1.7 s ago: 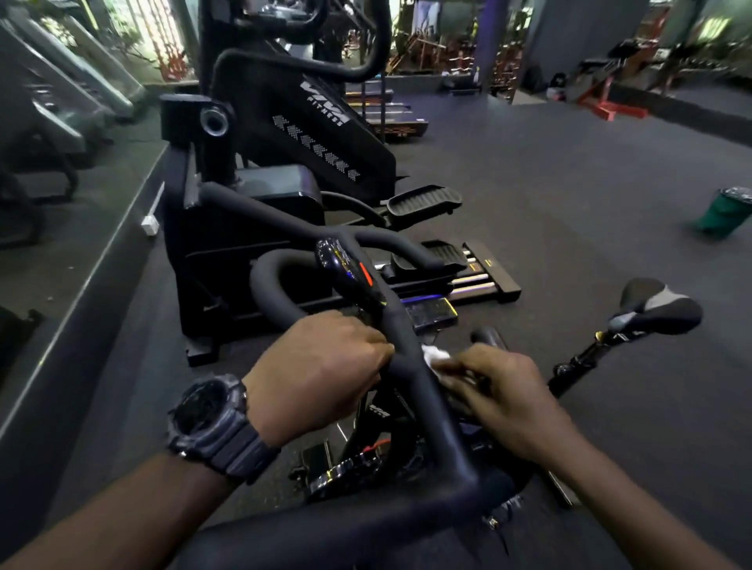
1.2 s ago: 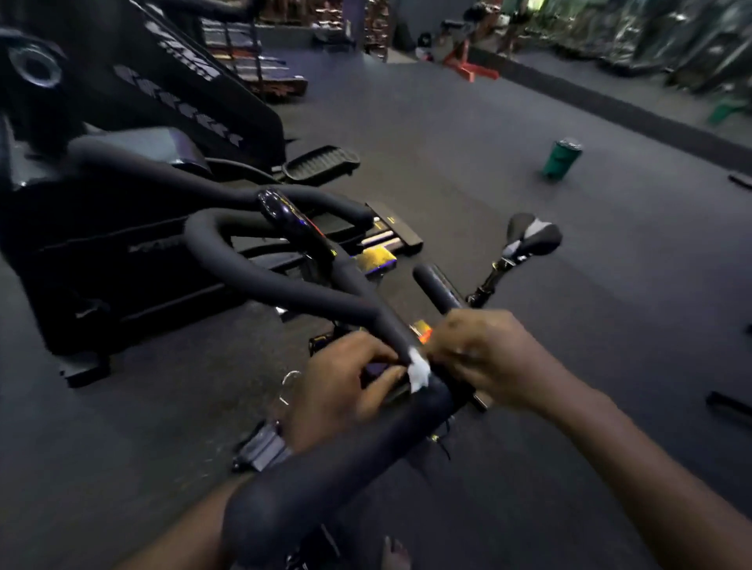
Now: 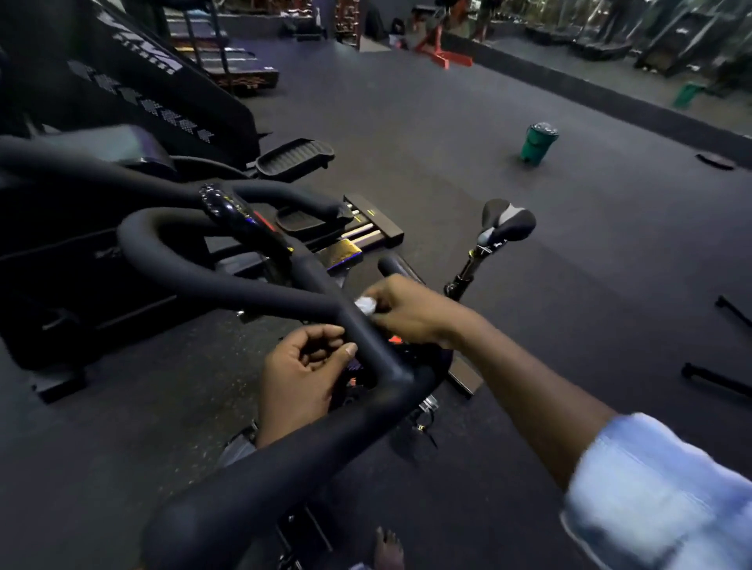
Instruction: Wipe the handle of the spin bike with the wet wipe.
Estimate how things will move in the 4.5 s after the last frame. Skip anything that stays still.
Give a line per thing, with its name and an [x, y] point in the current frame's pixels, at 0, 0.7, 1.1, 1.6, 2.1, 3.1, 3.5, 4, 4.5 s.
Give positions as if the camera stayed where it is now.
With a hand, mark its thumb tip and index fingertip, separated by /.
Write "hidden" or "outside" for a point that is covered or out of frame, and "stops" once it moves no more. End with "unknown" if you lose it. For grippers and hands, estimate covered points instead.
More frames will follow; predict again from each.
white wet wipe: [365, 306] [426, 276] [404, 270] [391, 257] [377, 285] [410, 350] [442, 393] [438, 392] [354, 391]
left hand: [353, 350]/[345, 334] [402, 347]/[409, 350] [414, 322]/[407, 317] [398, 281]/[383, 256] [407, 295]/[393, 257] [353, 390]/[369, 381] [360, 403]/[377, 400] [370, 392]/[391, 390] [342, 373]/[355, 356]
right hand: [373, 317]/[378, 329] [438, 285]/[437, 288] [410, 284]/[398, 279] [397, 257]/[383, 252] [394, 282]/[380, 284] [443, 375]/[439, 351] [408, 402]/[407, 375] [423, 408]/[429, 391] [369, 415]/[361, 399]

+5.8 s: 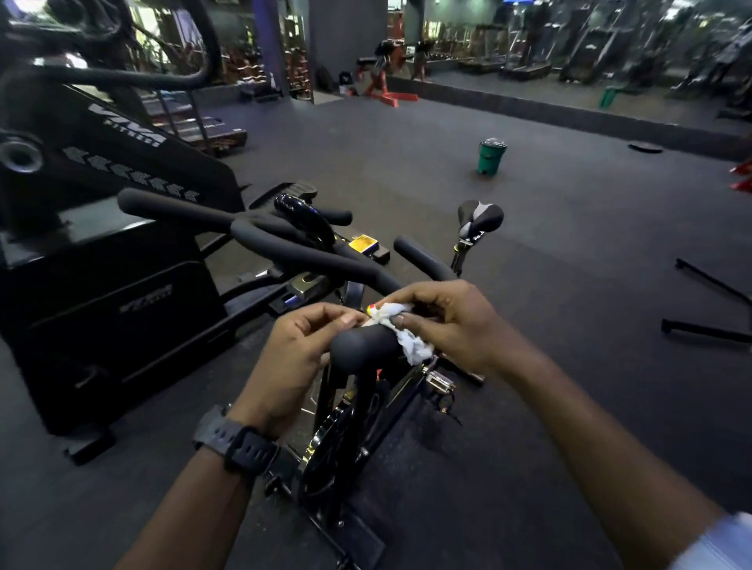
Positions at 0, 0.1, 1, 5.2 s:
white wet wipe: [397, 329] [398, 328] [366, 342] [481, 210]
left hand: [351, 318]/[365, 321] [356, 328]/[360, 330] [330, 335]/[352, 328] [428, 263]/[431, 230]
right hand: [395, 321]/[379, 307] [385, 313]/[373, 311] [371, 330]/[362, 307] [483, 207]/[476, 212]

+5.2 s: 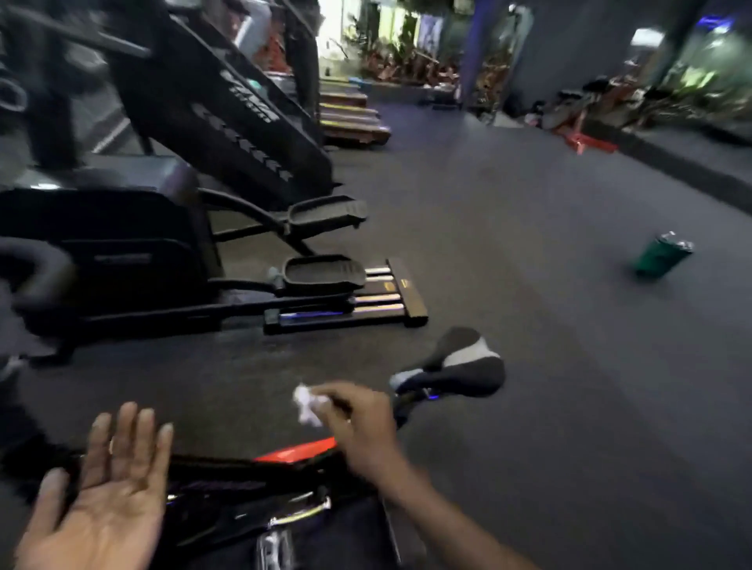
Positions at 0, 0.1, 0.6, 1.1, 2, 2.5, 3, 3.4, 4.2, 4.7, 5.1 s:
white wet wipe: [308, 404] [392, 389] [427, 363] [396, 372] [389, 392] [434, 353] [465, 339] [452, 354] [488, 336] [468, 322] [445, 326]
left hand: [87, 462]/[172, 395] [172, 410]/[233, 376] [396, 367]/[402, 368] [372, 374]/[393, 376] [364, 375]/[392, 378] [406, 352]/[408, 367] [417, 348]/[414, 360] [418, 349]/[416, 360] [483, 358]/[478, 341] [480, 360]/[471, 343] [457, 351]/[450, 348]
right hand: [308, 403]/[301, 400] [398, 387]/[392, 379] [435, 361]/[429, 354] [402, 371]/[399, 375] [390, 389]/[391, 388] [441, 353]/[435, 351] [471, 344]/[460, 342] [464, 365]/[454, 365] [486, 334]/[480, 330] [466, 319]/[461, 320] [444, 324]/[439, 329]

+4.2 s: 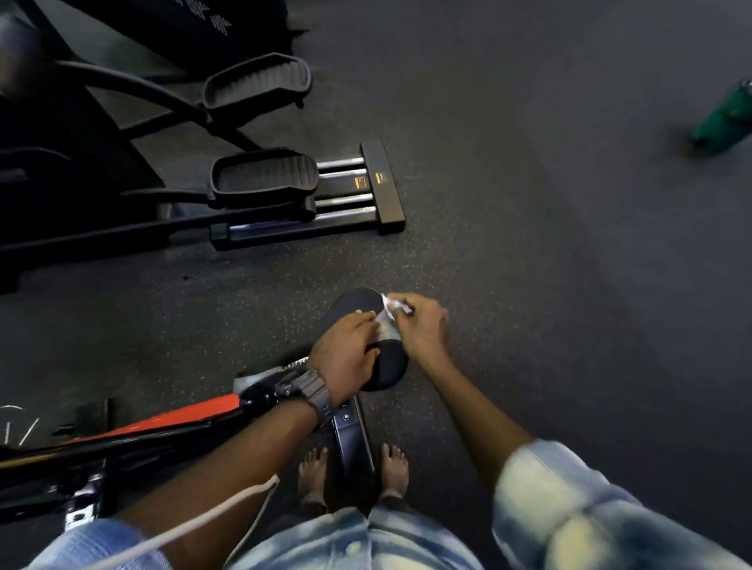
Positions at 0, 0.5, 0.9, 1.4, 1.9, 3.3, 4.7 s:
white wet wipe: [395, 307] [371, 283] [342, 287] [297, 333] [251, 390] [403, 332] outside
left hand: [376, 345]/[378, 316] [371, 347]/[367, 318] [339, 336]/[336, 327] [233, 381]/[246, 371] [237, 370]/[250, 360] [373, 343]/[379, 332] outside
right hand: [391, 305]/[386, 297] [368, 281]/[364, 280] [338, 286]/[334, 291] [292, 329]/[292, 336] [255, 416]/[258, 417] [406, 340]/[397, 330] outside

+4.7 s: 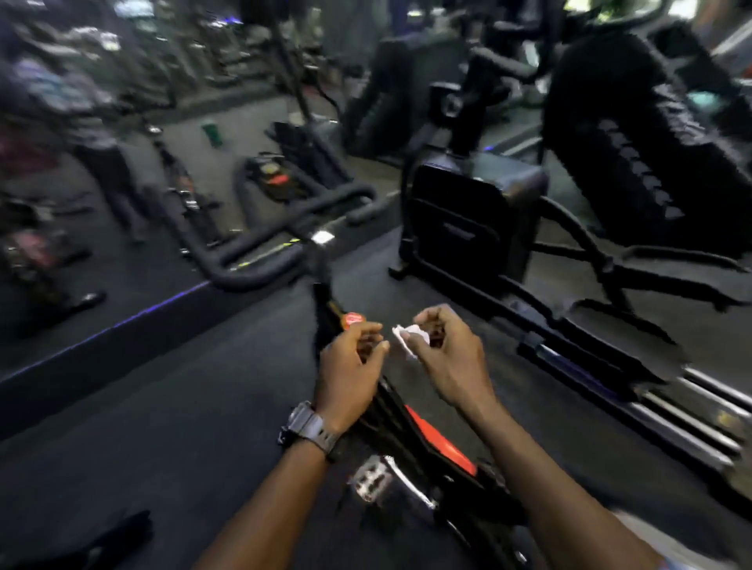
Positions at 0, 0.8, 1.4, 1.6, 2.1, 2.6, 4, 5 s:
white wet wipe: [411, 338] outside outside outside outside outside outside outside
left hand: [385, 344]/[385, 331] outside outside outside outside outside outside outside
right hand: [403, 331]/[417, 329] outside outside outside outside outside outside outside

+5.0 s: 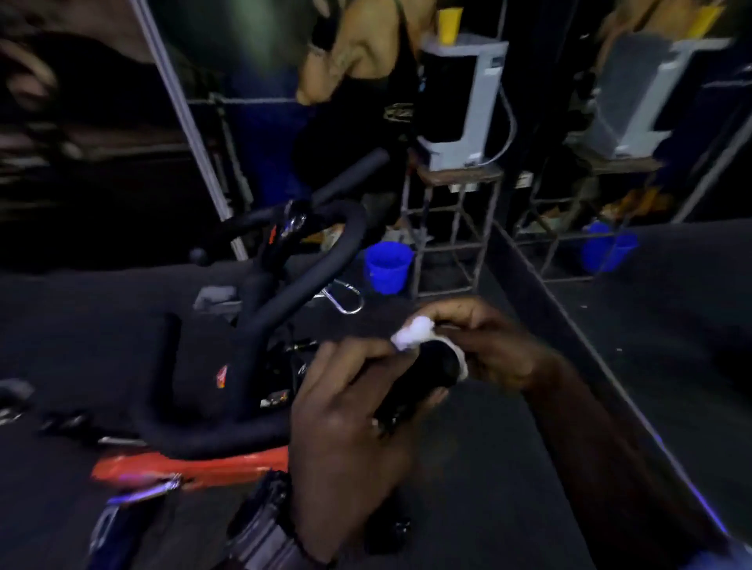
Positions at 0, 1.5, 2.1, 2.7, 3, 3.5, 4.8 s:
white wet wipe: [417, 334] [320, 383] [315, 384] [238, 435] [299, 392] [343, 366] [230, 323]
left hand: [436, 380]/[417, 349] [295, 406]/[299, 410] [302, 414]/[298, 417] [231, 468]/[205, 447] [250, 438]/[230, 424] [307, 402]/[293, 392] [226, 390]/[228, 387]
right hand: [412, 337]/[396, 335] [323, 373]/[309, 380] [331, 370]/[310, 377] [228, 421]/[215, 434] [308, 383]/[296, 396] [361, 361]/[344, 360] [235, 329]/[235, 332]

